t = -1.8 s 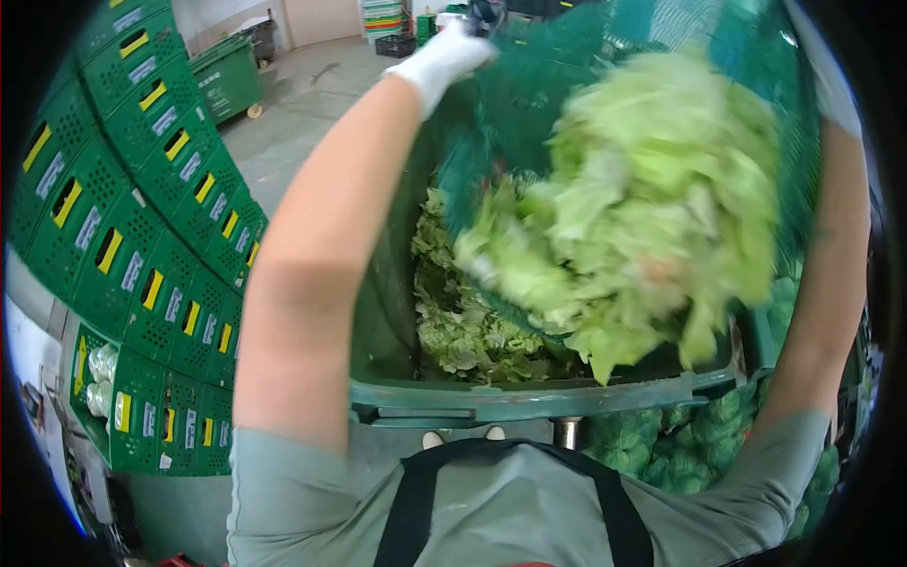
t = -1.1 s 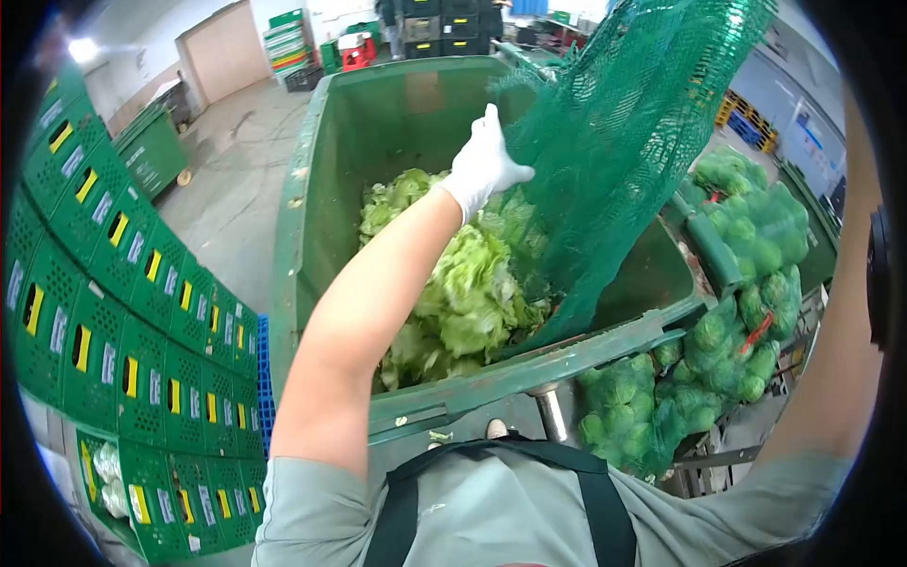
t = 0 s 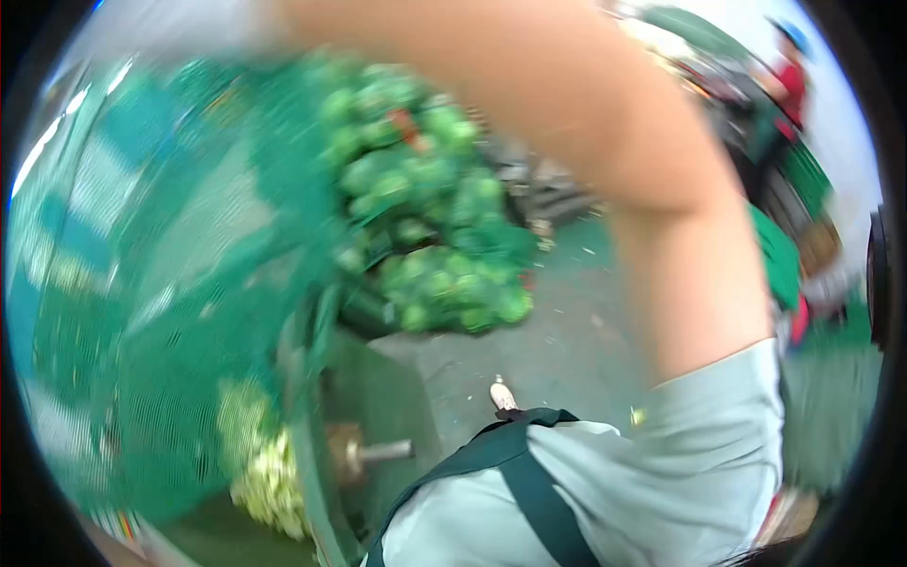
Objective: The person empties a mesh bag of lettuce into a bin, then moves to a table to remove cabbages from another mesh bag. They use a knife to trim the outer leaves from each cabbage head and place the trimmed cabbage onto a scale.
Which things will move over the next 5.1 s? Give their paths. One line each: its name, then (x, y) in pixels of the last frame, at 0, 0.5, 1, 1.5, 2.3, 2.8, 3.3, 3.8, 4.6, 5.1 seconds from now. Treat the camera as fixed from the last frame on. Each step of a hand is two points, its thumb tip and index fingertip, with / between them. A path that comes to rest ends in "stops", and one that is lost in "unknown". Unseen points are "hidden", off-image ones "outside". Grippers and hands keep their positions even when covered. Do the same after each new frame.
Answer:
green mesh sheet bag: (177, 269) (526, 121) (658, 107) (620, 101) (640, 55) (638, 89) (641, 77) stops
right hand: (147, 119)/(151, 61) (710, 67)/(703, 33) (769, 117)/(773, 104) (724, 120)/(726, 118) (708, 61)/(709, 59) (702, 61)/(702, 58) (648, 42)/(643, 35) (606, 35)/(600, 30) (590, 34)/(591, 27) (579, 43)/(574, 38)

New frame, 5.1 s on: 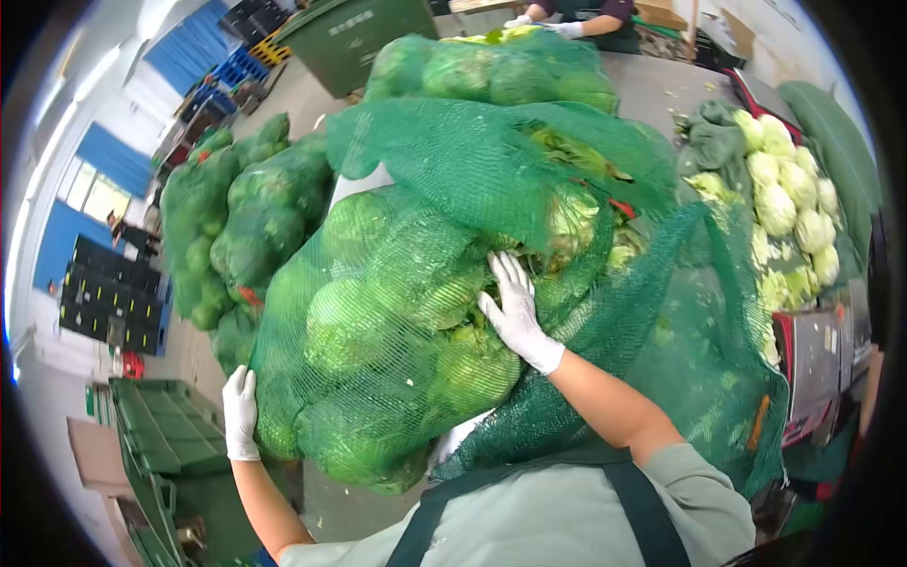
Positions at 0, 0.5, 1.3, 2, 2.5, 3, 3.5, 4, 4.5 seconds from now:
green mesh sheet bag: (666, 347) (666, 347) (666, 347) (666, 347) (618, 396) (613, 370) (600, 390) (622, 412) (641, 371)
mesh bag full of cabbages: (390, 333) (376, 338) (378, 296) (389, 334) (378, 332) stops
left hand: (251, 370)/(249, 365) (268, 388)/(267, 385) (283, 368)/(279, 366) (326, 466)/(293, 445) (500, 483)/(500, 459) (509, 482)/(499, 451) (481, 467)/(476, 461) (422, 389)/(407, 365) (467, 263)/(499, 225)
right hand: (475, 296)/(490, 252) (351, 201)/(347, 193) (301, 440)/(293, 414) outside (593, 422)/(583, 409) (617, 409)/(621, 377) (640, 405)/(630, 394) (671, 285)/(674, 235) (641, 422)/(656, 388)

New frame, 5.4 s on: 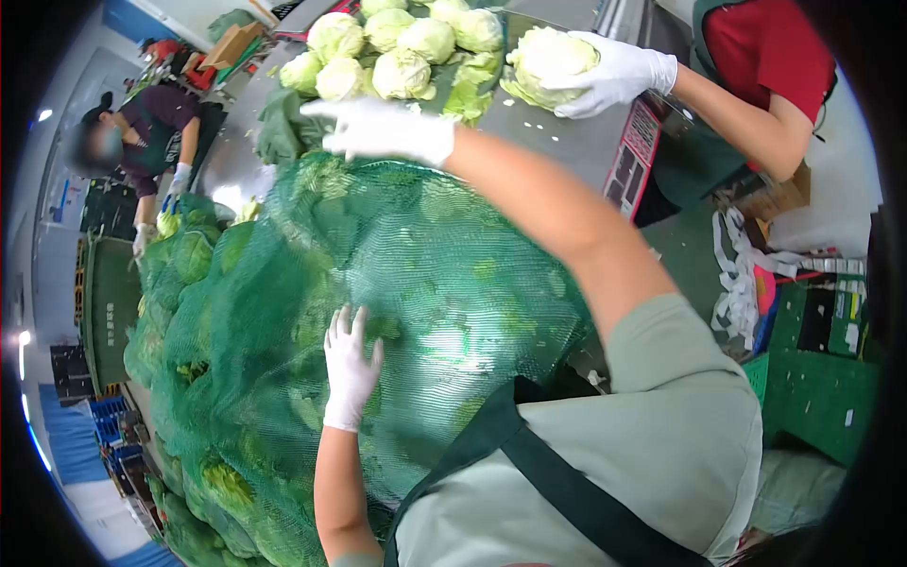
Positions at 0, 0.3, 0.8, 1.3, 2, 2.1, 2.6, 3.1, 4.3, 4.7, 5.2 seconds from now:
green mesh sheet bag: (418, 305) (435, 297) (465, 326) (410, 378) (367, 379) (367, 379) (375, 325) (349, 387) stops
cabbage head: (387, 145) (387, 145) (387, 145) (387, 145) (387, 145) (387, 145) (387, 145) (378, 131) (388, 440) (387, 432) (407, 434)
trimming knife: hidden hidden (559, 241) (605, 266) (354, 288) (342, 255) (381, 69) (401, 90) (410, 428) (403, 423) (412, 386)
left hand: (376, 343)/(361, 309) (557, 321)/(587, 282) (454, 324)/(458, 300) (484, 289)/(469, 255) (401, 430)/(409, 412) (358, 419)/(351, 398) (260, 312)/(269, 326) (366, 125)/(343, 130) (410, 468)/(346, 437) (406, 458)/(345, 427) (427, 458)/(357, 437)
right hand: (335, 146)/(314, 113) (624, 212)/(624, 203) (583, 253)/(586, 252) (604, 268)/(601, 257) (347, 304)/(359, 300) (333, 272)/(343, 265) (380, 101)/(379, 94) (391, 105)/(401, 115) (442, 432)/(436, 423) (431, 430)/(432, 421) (429, 395)/(435, 384)

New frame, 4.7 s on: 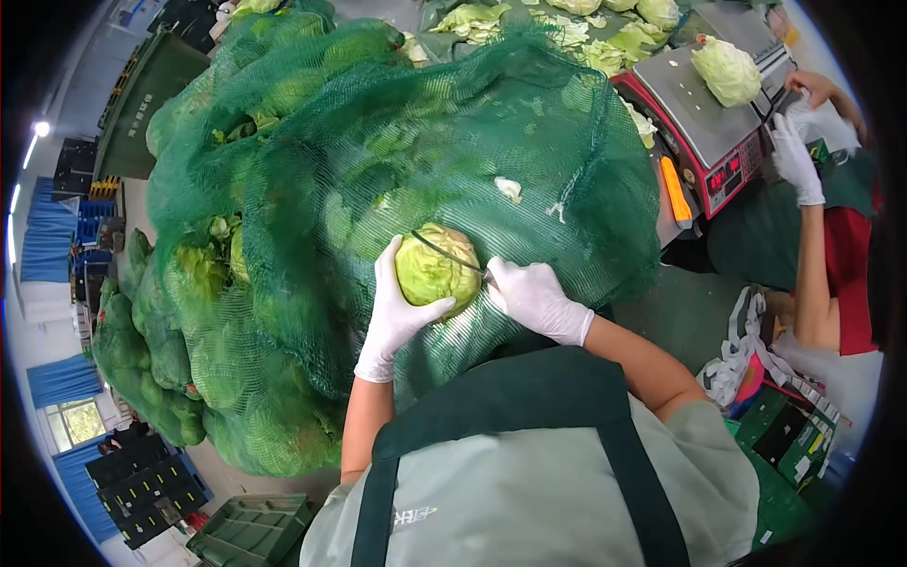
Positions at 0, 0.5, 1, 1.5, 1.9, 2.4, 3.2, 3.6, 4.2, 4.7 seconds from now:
cabbage head: (438, 268) (462, 277) (423, 292) (421, 295) (446, 269) (454, 261) (428, 317) (423, 303) (440, 273) (448, 264)
trimming knife: (465, 264) (481, 237) (472, 282) (462, 276) (469, 244) (476, 243) (493, 181) (451, 283) (468, 276) (468, 260)
left hand: (452, 302)/(397, 239) (475, 312)/(416, 249) (437, 326)/(368, 283) (438, 336)/(371, 273) (461, 311)/(407, 255) (465, 302)/(410, 248) (423, 355)/(380, 310) (449, 333)/(371, 292) (464, 305)/(385, 267) (471, 296)/(395, 254)
right hand: (490, 284)/(499, 274) (496, 253)/(503, 248) (474, 297)/(461, 258) (467, 292)/(445, 252) (490, 276)/(474, 226) (496, 268)/(476, 217) (490, 213)/(480, 171) (462, 287)/(431, 244) (484, 292)/(459, 231) (493, 268)/(464, 226)

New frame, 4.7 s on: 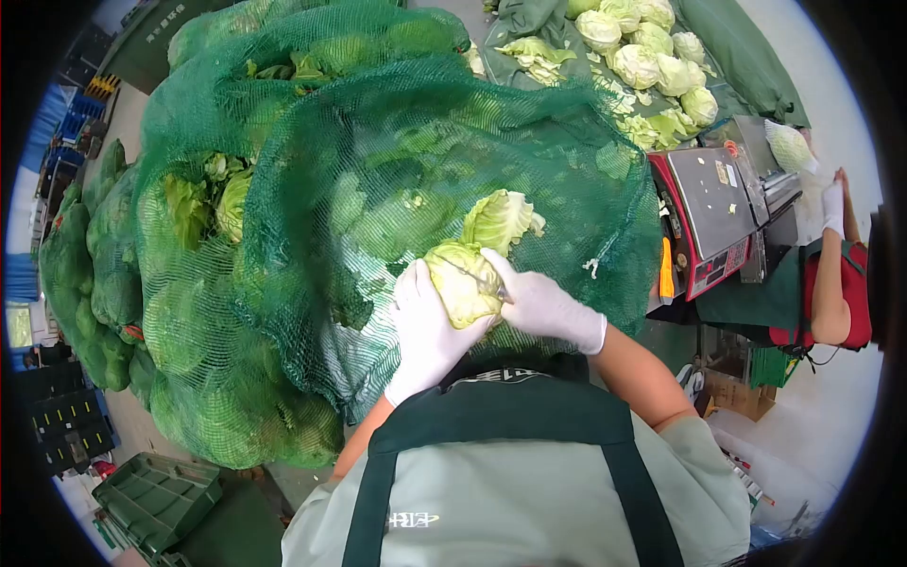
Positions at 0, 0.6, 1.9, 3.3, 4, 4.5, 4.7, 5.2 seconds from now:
cabbage head: (462, 283) (422, 308) (432, 312) (446, 279) (416, 301) (416, 292) (417, 296) (443, 285)
trimming knife: (486, 285) (553, 248) (473, 297) (455, 266) (529, 242) (515, 229) (480, 254) (487, 223)
left hand: (481, 320)/(423, 260) (426, 353)/(375, 284) (448, 347)/(383, 288) (459, 302)/(401, 247) (414, 340)/(378, 267) (406, 322)/(379, 263) (407, 326)/(375, 265) (469, 315)/(390, 269)
right hand: (509, 300)/(491, 252) (526, 258)/(545, 210) (460, 325)/(472, 274) (488, 287)/(470, 235) (510, 252)/(516, 221) (500, 249)/(506, 229) (457, 265)/(460, 226) (480, 254)/(489, 254)

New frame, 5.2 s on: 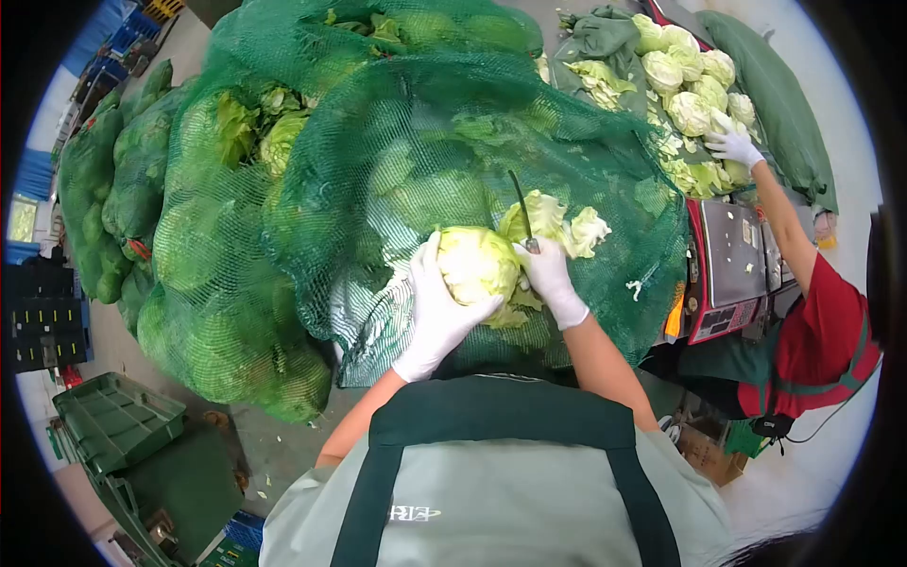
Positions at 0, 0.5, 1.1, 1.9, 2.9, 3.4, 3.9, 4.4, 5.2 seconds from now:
cabbage head: (475, 265) (486, 256) (487, 262) (437, 283) (483, 273) (491, 271) (422, 292) (470, 280) (461, 283)
trimming knife: (526, 220) (498, 259) (529, 250) (467, 253) (512, 290) (510, 264) (583, 231) (487, 265) (526, 277)
left hand: (492, 300)/(427, 237) (505, 291)/(447, 229) (498, 301)/(449, 231) (456, 313)/(398, 262) (490, 320)/(451, 241) (500, 312)/(470, 241) (445, 341)/(390, 266) (482, 323)/(440, 250) (475, 328)/(427, 254)
right hand: (512, 247)/(519, 250) (529, 285)/(519, 227) (510, 252)/(521, 216) (468, 270)/(473, 257) (518, 307)/(523, 249) (527, 289)/(523, 241) (561, 242)/(576, 208) (493, 292)/(499, 253) (511, 282)/(517, 268)

